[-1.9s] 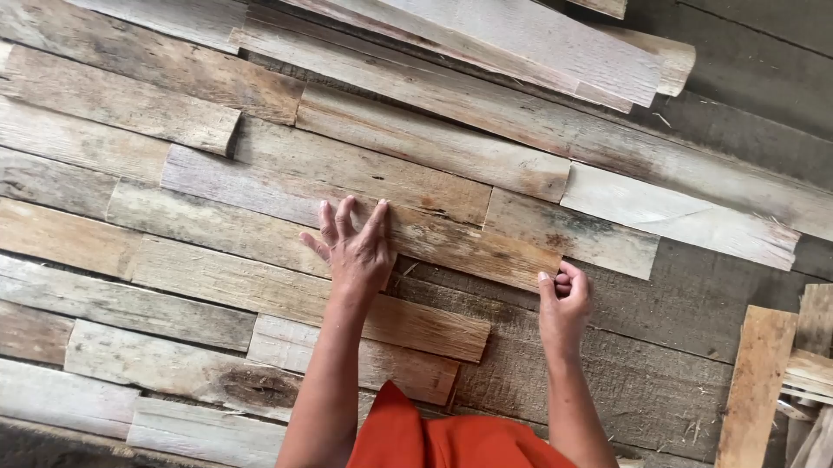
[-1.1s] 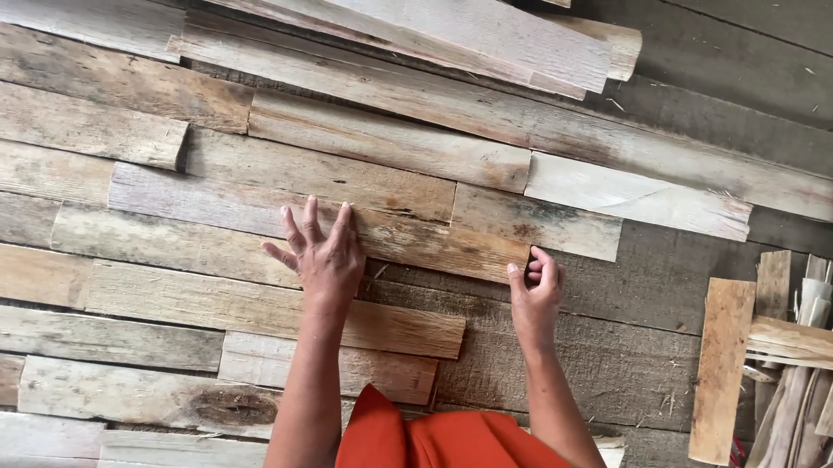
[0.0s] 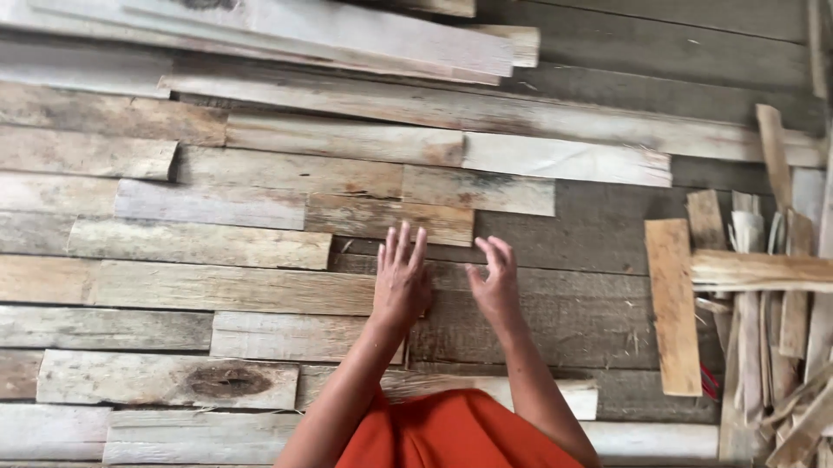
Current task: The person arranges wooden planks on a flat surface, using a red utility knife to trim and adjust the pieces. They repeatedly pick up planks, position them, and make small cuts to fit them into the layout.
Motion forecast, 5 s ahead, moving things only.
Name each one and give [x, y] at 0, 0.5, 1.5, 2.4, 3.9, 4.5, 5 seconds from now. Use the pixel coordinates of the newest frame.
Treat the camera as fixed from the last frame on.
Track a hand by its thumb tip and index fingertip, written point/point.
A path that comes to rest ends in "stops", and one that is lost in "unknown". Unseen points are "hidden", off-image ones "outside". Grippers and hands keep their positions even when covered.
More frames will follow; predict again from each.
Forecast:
flat orange-brown wood slat: [673, 307] [673, 307] [673, 307] [656, 309] [633, 314] [670, 316] [640, 297]
red utility knife: [708, 382] [708, 382] [718, 348] [709, 338] [753, 310] [751, 301] [745, 324]
curled orange and cream wood strip: [764, 270] [764, 270] [764, 270] [764, 270] [800, 302] stops
left hand: [430, 271]/[424, 231] [593, 371]/[615, 341] [654, 370]/[697, 337] [644, 367]/[643, 329] [674, 357]/[661, 312] [709, 364]/[698, 311] [690, 346]/[693, 313]
right hand: [470, 269]/[477, 240] [595, 339]/[598, 326] [730, 381]/[730, 368] [677, 354]/[682, 352] [740, 320]/[758, 322] [744, 317]/[754, 315] [737, 343]/[751, 340]

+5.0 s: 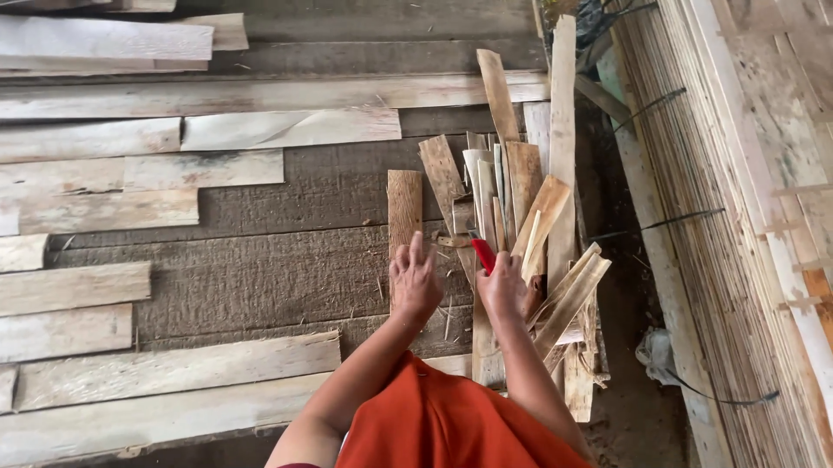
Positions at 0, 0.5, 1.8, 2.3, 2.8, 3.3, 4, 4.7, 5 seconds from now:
red utility knife: [483, 254] [476, 256] [479, 135] [483, 196] [480, 215] [457, 245] [424, 274] [405, 280] [428, 265]
speckled dark brown wood strip: [446, 189] [446, 189] [429, 163] [345, 156] [366, 209] [349, 236] [331, 240] [306, 250] [301, 250]
left hand: [434, 283]/[435, 251] [441, 228]/[446, 213] [434, 198]/[437, 196] [344, 167]/[346, 162] [360, 218]/[354, 212] [354, 249]/[341, 243] [336, 250]/[325, 246] [307, 261]/[297, 264] [305, 261]/[292, 268]
right hand: [484, 273]/[496, 268] [462, 276]/[472, 268] [459, 151]/[464, 153] [465, 196]/[471, 200] [457, 238]/[471, 234] [445, 255]/[460, 253] [410, 280]/[425, 278] [390, 300]/[414, 283] [400, 289]/[423, 279]

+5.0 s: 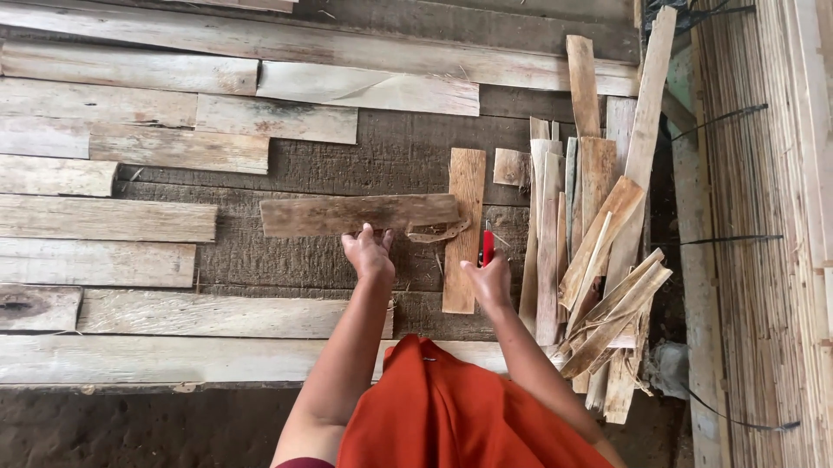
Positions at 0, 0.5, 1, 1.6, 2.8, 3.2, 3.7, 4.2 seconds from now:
flat orange-brown wood slat: [463, 231] [463, 231] [463, 231] [463, 231] [480, 228] [497, 227] [430, 245] [430, 244]
red utility knife: [487, 248] [468, 250] [523, 257] [654, 323] [505, 243] [522, 253] [460, 255] [454, 258]
speckled dark brown wood strip: [361, 214] [379, 218] [421, 216] [525, 245] [364, 211] [425, 217] stops
thin curled wood sliver: [439, 234] [438, 233] [517, 243] hidden [625, 318] stops
left hand: [365, 226]/[347, 231] [379, 231]/[369, 233] [426, 228]/[419, 232] [522, 258]/[512, 252] [365, 225]/[359, 226] [440, 246]/[444, 251] [418, 231]/[412, 203] [425, 240]/[415, 204]
right hand: [455, 268]/[478, 261] [446, 250]/[464, 238] [504, 250]/[515, 251] [629, 330]/[641, 330] [476, 259]/[491, 254] [496, 262]/[508, 259] [439, 270]/[449, 264] [445, 272]/[454, 264]

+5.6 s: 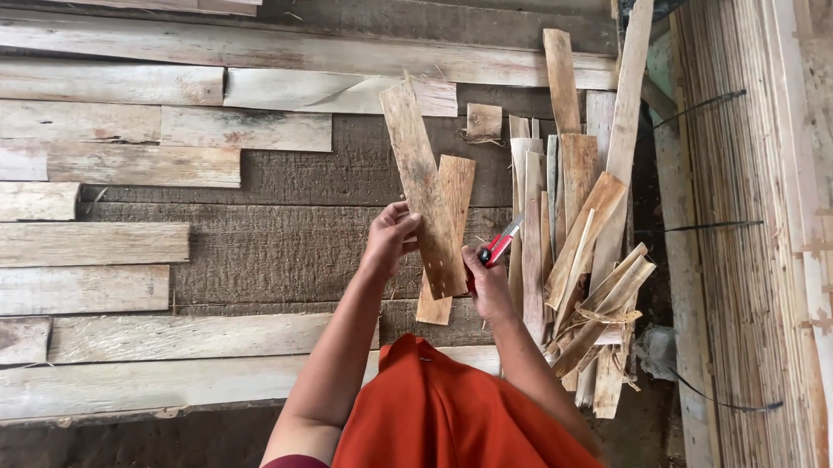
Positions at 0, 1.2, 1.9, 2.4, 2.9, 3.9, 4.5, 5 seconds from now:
flat orange-brown wood slat: [446, 239] [446, 239] [462, 238] [420, 253] stops
red utility knife: [495, 250] [444, 248] [466, 251] [425, 260] [457, 249] [437, 237] [444, 264] [441, 235]
speckled dark brown wood strip: [423, 189] [373, 222] [395, 230] [403, 230] stops
left hand: [416, 219]/[413, 207] [359, 220]/[367, 213] [387, 228]/[397, 214] [402, 238]/[397, 208] [423, 258]/[408, 212] [430, 255]/[419, 210] stops
right hand: [467, 252]/[479, 262] [413, 264]/[462, 233] [441, 270]/[476, 235] [412, 290]/[435, 243] [440, 254]/[456, 241] [433, 251]/[434, 219] [443, 281]/[444, 248] [436, 249]/[440, 216]

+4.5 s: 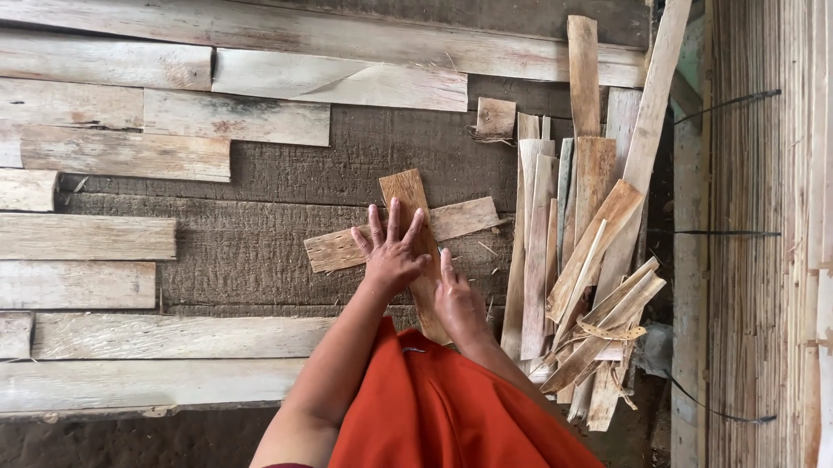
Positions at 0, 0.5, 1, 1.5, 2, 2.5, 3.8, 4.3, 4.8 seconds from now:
red utility knife: [442, 270] [441, 242] [443, 263] [441, 241] [440, 244] [454, 268] [434, 268] [443, 252] [437, 237]
left hand: [430, 261]/[420, 213] [429, 263]/[421, 212] [430, 261]/[421, 212] [430, 262]/[421, 212] [429, 262]/[421, 213] [430, 262]/[420, 214] [429, 263]/[383, 217] [430, 265]/[399, 213] [428, 266]/[420, 218]
right hand: [440, 288]/[444, 254] [434, 257]/[440, 221] [439, 282]/[442, 246] [436, 255]/[441, 219] [434, 267]/[439, 233] [443, 288]/[457, 250] [414, 293]/[440, 247] [434, 272]/[449, 235] [434, 251]/[438, 218]

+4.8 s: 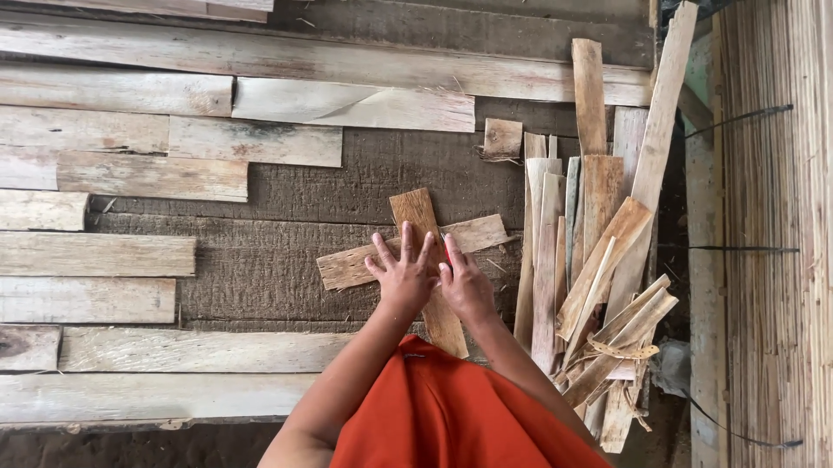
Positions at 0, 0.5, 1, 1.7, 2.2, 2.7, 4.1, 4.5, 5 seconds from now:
red utility knife: [446, 255] [451, 277] [450, 258] [452, 276] [449, 253] [450, 263] [486, 307] [486, 307] [475, 291]
right hand: [443, 268]/[447, 236] [449, 297]/[453, 263] [447, 274]/[451, 238] [450, 297]/[453, 262] [445, 272]/[448, 236] [448, 283]/[450, 250] [483, 247]/[487, 230] [494, 244]/[495, 223] [469, 301]/[478, 293]

